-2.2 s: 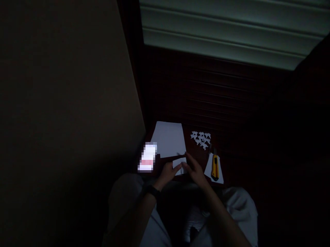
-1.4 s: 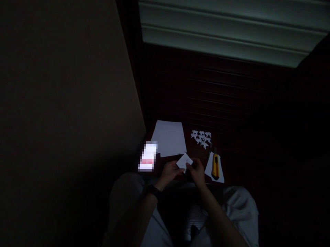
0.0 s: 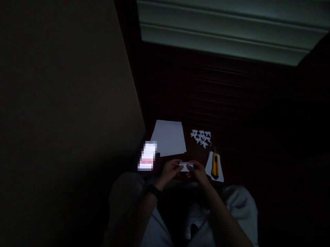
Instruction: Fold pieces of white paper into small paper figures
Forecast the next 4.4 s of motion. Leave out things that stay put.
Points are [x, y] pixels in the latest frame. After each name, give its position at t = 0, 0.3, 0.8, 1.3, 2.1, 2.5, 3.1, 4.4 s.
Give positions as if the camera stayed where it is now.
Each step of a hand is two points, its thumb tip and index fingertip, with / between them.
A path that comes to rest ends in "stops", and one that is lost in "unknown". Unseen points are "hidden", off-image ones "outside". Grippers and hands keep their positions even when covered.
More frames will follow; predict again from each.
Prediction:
right hand: [189, 165]/[188, 163] [188, 165]/[187, 163] [188, 166]/[187, 164] [189, 165]/[186, 164] [188, 169]/[187, 163] [187, 174]/[187, 163] [186, 174]/[187, 161] [188, 169]/[186, 166]

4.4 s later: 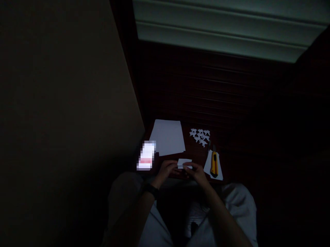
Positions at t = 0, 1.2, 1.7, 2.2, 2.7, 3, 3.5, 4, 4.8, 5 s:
right hand: [187, 168]/[185, 165] [189, 164]/[186, 163] [185, 167]/[182, 166] [184, 167]/[181, 160] [185, 165]/[181, 160] [185, 165]/[182, 157] [186, 166]/[184, 157] [187, 167]/[188, 158] [187, 168]/[184, 165] [187, 167]/[184, 166]

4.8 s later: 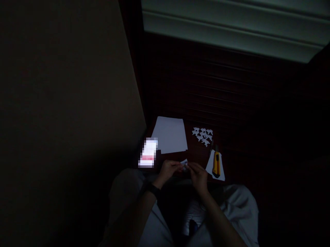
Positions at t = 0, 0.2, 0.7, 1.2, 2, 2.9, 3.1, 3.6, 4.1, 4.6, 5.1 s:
small white paper piece: [184, 163] [184, 163] [183, 163] [184, 164] [184, 169] [183, 169] [183, 170] [181, 170] [180, 171] [181, 171] [178, 163]
left hand: [183, 165]/[184, 167] [182, 166]/[183, 168] [182, 165]/[183, 166] [182, 165]/[183, 167] [182, 166]/[182, 169] [182, 165]/[181, 169] [182, 164]/[183, 168] [181, 162]/[183, 161] [181, 161]/[182, 162] [181, 162]/[182, 163] [176, 159]/[178, 157]
right hand: [190, 167]/[186, 164] [189, 166]/[186, 165] [186, 165]/[185, 162] [186, 163]/[185, 162] [186, 163]/[186, 165] [187, 165]/[187, 167] [186, 165]/[187, 168] [184, 169]/[183, 169] [184, 169]/[182, 174] [183, 169]/[181, 174] [183, 166]/[180, 165]

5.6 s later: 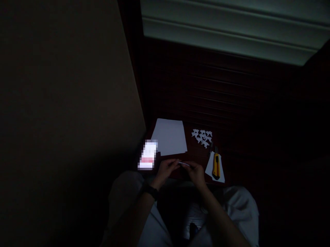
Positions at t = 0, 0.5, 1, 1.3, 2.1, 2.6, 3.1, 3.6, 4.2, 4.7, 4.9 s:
small white paper piece: [183, 164] [181, 164] [181, 164] [181, 165] [181, 166] [182, 166] [182, 169] stops

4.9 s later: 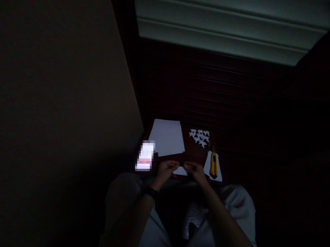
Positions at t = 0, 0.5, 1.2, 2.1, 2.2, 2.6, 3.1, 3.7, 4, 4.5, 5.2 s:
right hand: [186, 166]/[184, 164] [186, 166]/[187, 170] [189, 165]/[187, 166] [186, 174]/[187, 159] [186, 175]/[187, 160] [190, 169]/[189, 160] [190, 168]/[189, 164] [185, 171]/[186, 172] [186, 169]/[186, 171] [188, 167]/[187, 168] [187, 170]/[185, 168]

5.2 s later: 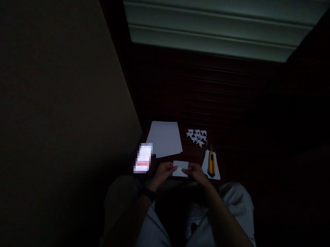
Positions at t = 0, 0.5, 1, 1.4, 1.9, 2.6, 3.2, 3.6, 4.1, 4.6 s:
right hand: [185, 170]/[183, 169] [185, 168]/[188, 172] [183, 174]/[181, 170] [182, 174]/[181, 167] [182, 174]/[181, 165] [183, 172]/[183, 165] [188, 168]/[188, 161] [183, 173]/[183, 162] [188, 171]/[187, 160] [186, 168]/[189, 171]

